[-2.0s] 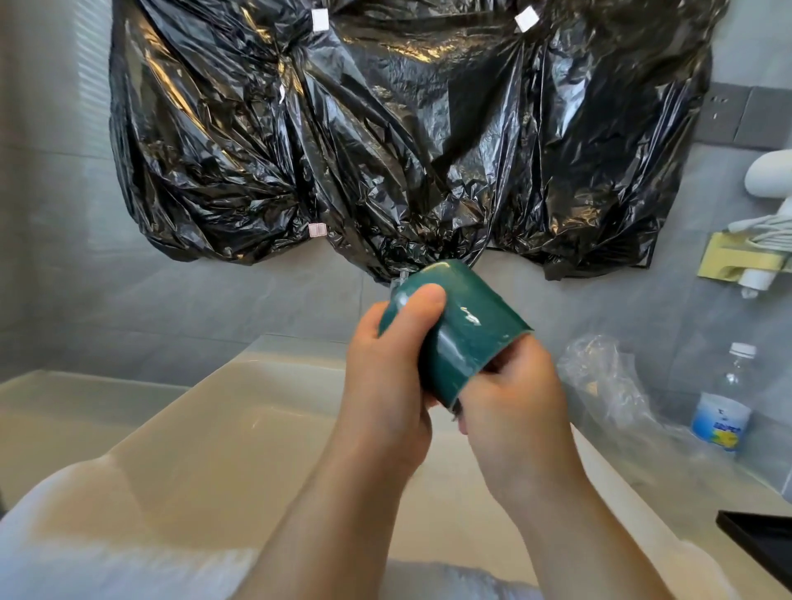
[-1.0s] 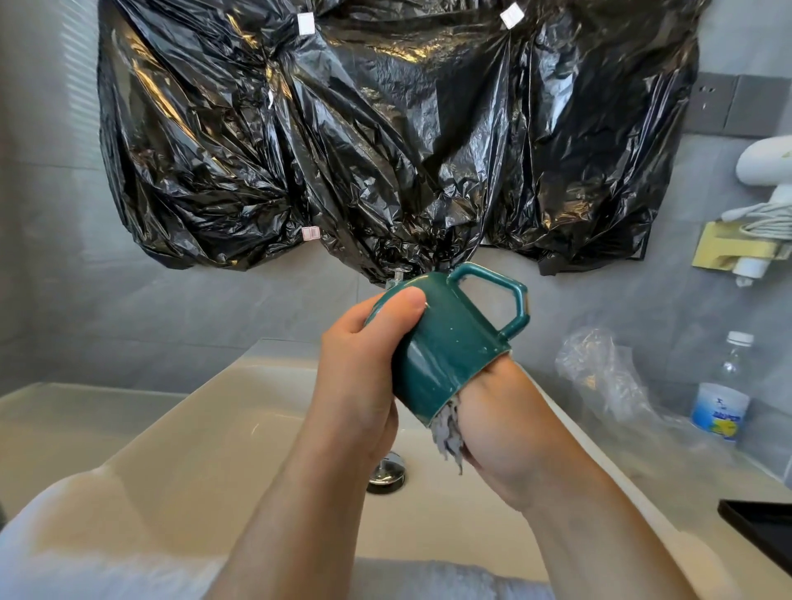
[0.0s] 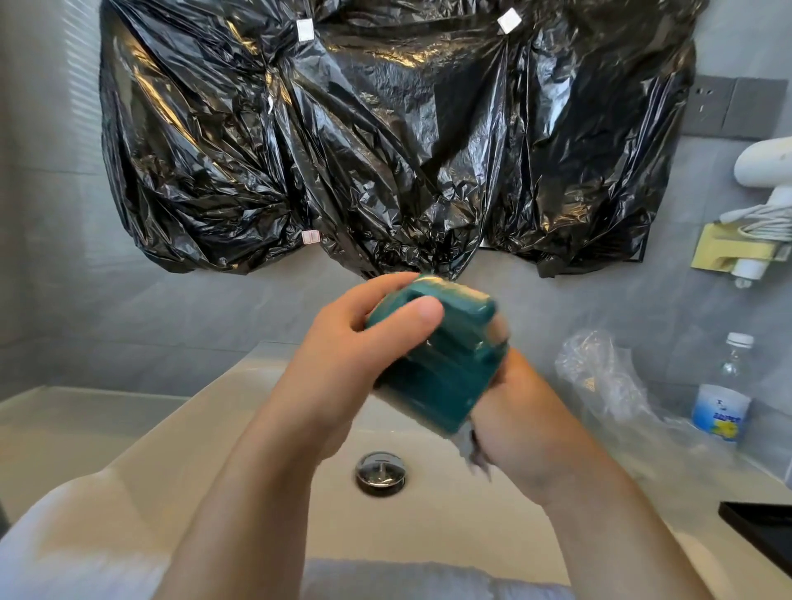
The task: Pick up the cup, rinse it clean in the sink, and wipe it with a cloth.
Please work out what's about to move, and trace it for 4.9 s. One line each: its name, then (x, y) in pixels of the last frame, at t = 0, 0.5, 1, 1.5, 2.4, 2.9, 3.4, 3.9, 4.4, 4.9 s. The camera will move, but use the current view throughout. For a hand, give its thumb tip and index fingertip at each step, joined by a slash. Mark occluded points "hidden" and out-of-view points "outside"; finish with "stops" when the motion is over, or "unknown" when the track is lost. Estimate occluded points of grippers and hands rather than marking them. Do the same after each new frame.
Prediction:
dark green mug: (439, 359) (418, 356) (439, 371) (389, 329) (412, 356) (410, 356) (376, 304) (384, 299) (404, 303) (418, 333)
gray cloth: (471, 445) (477, 392) (463, 444) (455, 331) (498, 308) (443, 368) (413, 361) (418, 359) (426, 365) (464, 369)
left hand: (433, 323)/(443, 294) (415, 319)/(429, 303) (436, 340)/(449, 321) (367, 287)/(388, 283) (373, 295)/(396, 329) (425, 310)/(441, 301) (366, 300)/(391, 305) (374, 300)/(400, 302) (388, 294)/(416, 301) (349, 287)/(377, 325)
right hand: (427, 338)/(398, 321) (466, 352)/(433, 353) (426, 380)/(401, 364) (431, 363)/(418, 344) (470, 328)/(504, 253) (441, 340)/(439, 289) (399, 361)/(382, 329) (407, 363)/(391, 301) (418, 347)/(410, 292) (471, 315)/(470, 275)

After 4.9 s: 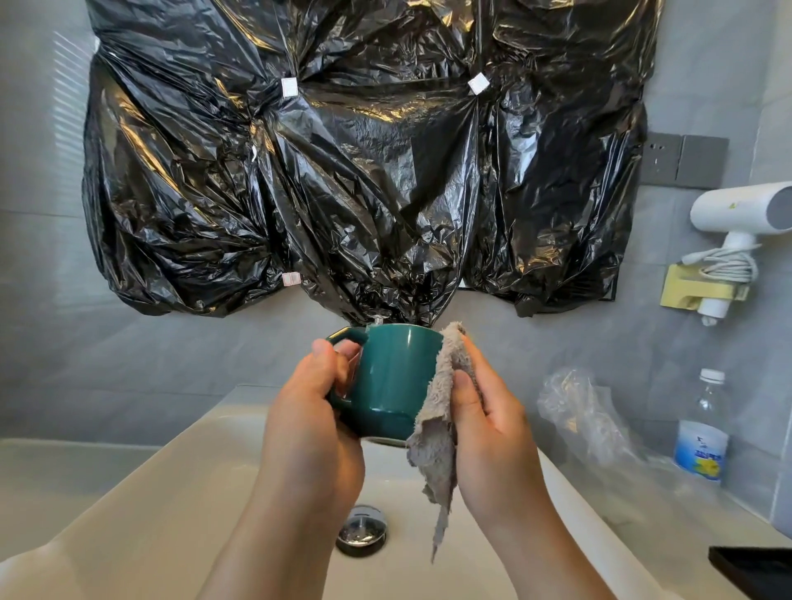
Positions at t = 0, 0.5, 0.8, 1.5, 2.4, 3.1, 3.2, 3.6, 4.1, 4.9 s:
dark green mug: (394, 384) (401, 379) (402, 361) (379, 371) (419, 387) (391, 388) (374, 378) (402, 409) (387, 393) (380, 384)
gray cloth: (441, 421) (449, 418) (432, 402) (420, 394) (477, 390) (429, 384) (411, 385) (449, 400) (440, 406) (427, 395)
left hand: (325, 337)/(352, 376) (324, 334)/(345, 382) (376, 344)/(408, 329) (330, 347)/(360, 358) (399, 353)/(419, 345) (378, 340)/(420, 356) (359, 333)/(398, 346) (407, 361)/(422, 366) (371, 352)/(415, 354) (374, 345)/(396, 347)
right hand: (446, 364)/(445, 324) (459, 355)/(453, 330) (431, 384)/(448, 316) (410, 394)/(436, 337) (474, 365)/(479, 331) (438, 379)/(432, 334) (408, 393)/(414, 335) (456, 369)/(456, 314) (442, 371)/(450, 301) (399, 401)/(420, 329)

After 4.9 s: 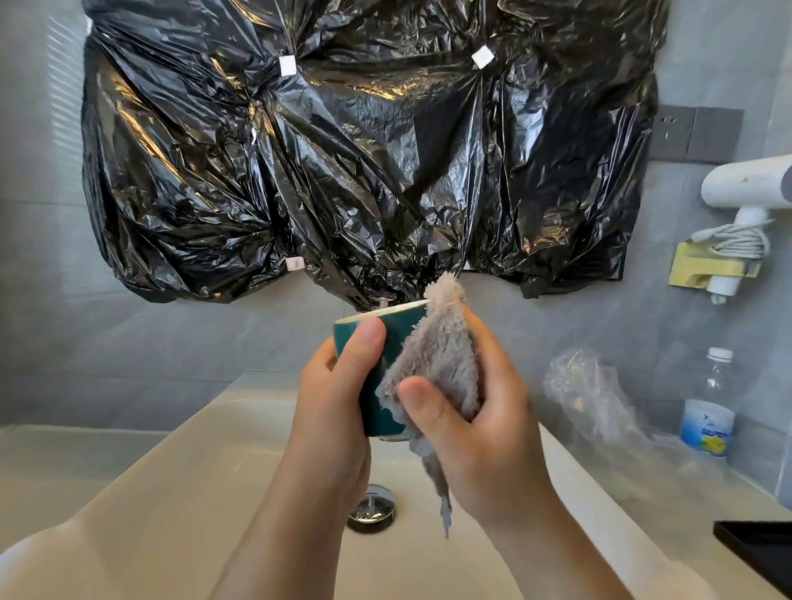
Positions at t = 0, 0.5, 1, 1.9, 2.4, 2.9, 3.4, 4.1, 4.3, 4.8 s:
dark green mug: (387, 362) (384, 374) (390, 350) (406, 363) (412, 373) (403, 374) (424, 395) (419, 393) (420, 396) (410, 386)
gray cloth: (436, 371) (427, 392) (444, 380) (475, 414) (482, 422) (482, 427) (497, 399) (491, 400) (493, 415) (475, 401)
left hand: (381, 322)/(403, 327) (387, 332)/(414, 337) (423, 336)/(422, 334) (448, 391)/(416, 315) (449, 395)/(416, 321) (428, 382)/(410, 321) (429, 362)/(453, 340) (400, 362)/(440, 346) (401, 360)/(443, 349) (392, 350)/(429, 342)
right hand: (408, 377)/(427, 306) (430, 349)/(427, 298) (430, 359)/(450, 292) (473, 339)/(435, 337) (479, 338)/(434, 331) (475, 337)/(451, 354) (482, 338)/(476, 326) (485, 341)/(469, 327) (477, 345)/(472, 333) (465, 348)/(453, 328)

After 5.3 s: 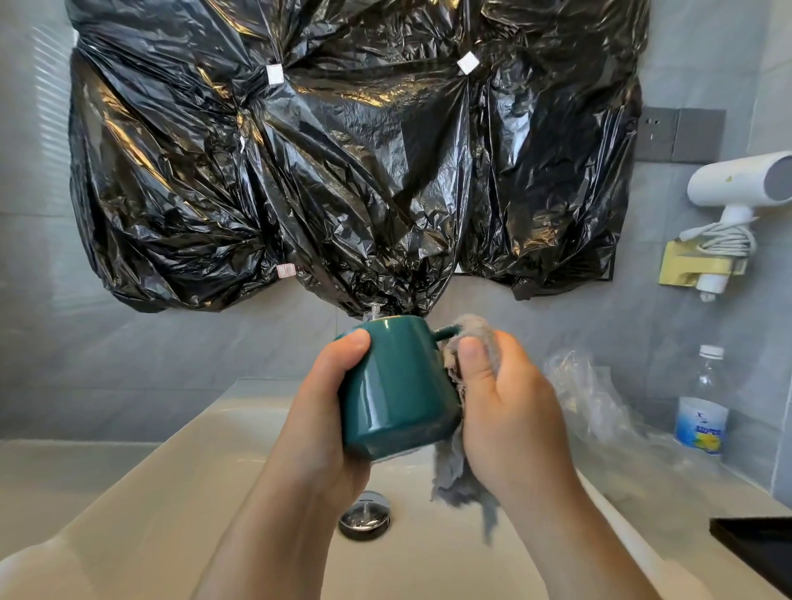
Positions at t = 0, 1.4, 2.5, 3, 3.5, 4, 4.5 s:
dark green mug: (396, 386) (385, 375) (367, 361) (385, 380) (355, 346) (373, 357) (386, 359)
gray cloth: (460, 414) (435, 393) (422, 422) (461, 426) (402, 428) (434, 426) (436, 434)
left hand: (380, 349)/(410, 341) (398, 363)/(418, 342) (370, 341)/(397, 333) (379, 366)/(415, 342) (323, 326)/(369, 314) (367, 351)/(394, 332) (383, 355)/(398, 325)
right hand: (467, 335)/(449, 353) (443, 343)/(428, 314) (412, 376)/(411, 327) (461, 350)/(439, 304) (405, 378)/(419, 310) (426, 361)/(415, 321) (435, 352)/(424, 320)

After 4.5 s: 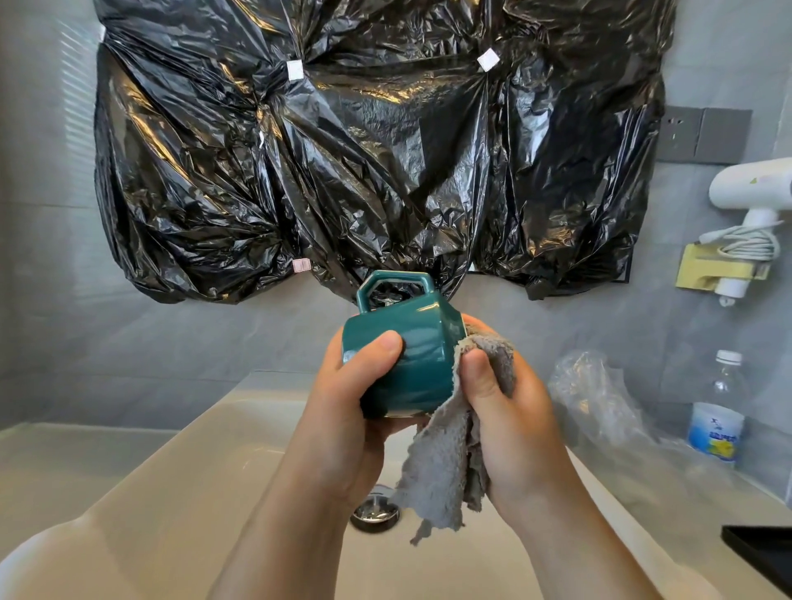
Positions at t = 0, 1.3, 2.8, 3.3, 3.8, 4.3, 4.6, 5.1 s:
dark green mug: (405, 355) (380, 355) (400, 374) (411, 384) (449, 433) (414, 398) (419, 384) (302, 292)
gray cloth: (453, 430) (444, 413) (446, 409) (450, 407) (504, 443) (487, 460) (484, 481) (386, 412)
left hand: (404, 351)/(416, 322) (382, 332)/(376, 314) (427, 356)/(410, 322) (432, 356)/(422, 332) (472, 436)/(462, 346) (421, 361)/(422, 370) (420, 348)/(408, 357) (320, 279)/(290, 283)
right hand: (455, 350)/(442, 317) (411, 382)/(428, 322) (457, 351)/(441, 328) (463, 351)/(448, 334) (464, 367)/(464, 366) (470, 362)/(471, 399) (478, 360)/(483, 401) (391, 300)/(360, 315)

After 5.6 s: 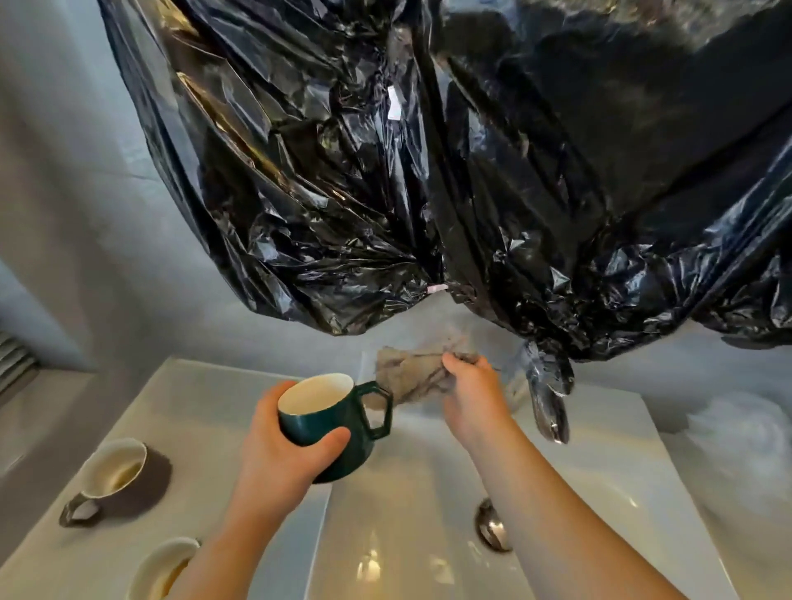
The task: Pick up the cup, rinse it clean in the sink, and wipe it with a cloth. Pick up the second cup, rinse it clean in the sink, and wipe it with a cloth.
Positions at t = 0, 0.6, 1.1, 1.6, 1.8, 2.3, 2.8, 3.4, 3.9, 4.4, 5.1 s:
dark green mug: (325, 426) (329, 397) (264, 457) (149, 403) (145, 381) (177, 378) (167, 375) (164, 366) stops
gray cloth: (415, 374) (422, 377) (432, 385) stops
brown mug: (124, 480) (124, 480) (124, 480) (124, 480) (124, 480) (124, 480) (124, 480) (124, 480) (124, 480) (125, 474) (247, 464)
left hand: (343, 439)/(309, 385) (344, 414)/(318, 361) (271, 494)/(237, 405) (141, 437)/(139, 379) (139, 402)/(140, 361) (97, 415)/(75, 378) (70, 430)/(78, 398) (70, 425)/(78, 394) (53, 473)/(55, 452) (93, 497)/(95, 515) (214, 483)/(218, 489)
right hand: (438, 361)/(440, 353) (414, 390)/(423, 362) (309, 440)/(303, 446) (123, 424)/(132, 356) (123, 398)/(122, 341) (153, 397)/(177, 356) (139, 394)/(172, 357) (128, 379)/(175, 351) (166, 443)/(172, 422) (135, 494)/(156, 447) (247, 495)/(273, 439)

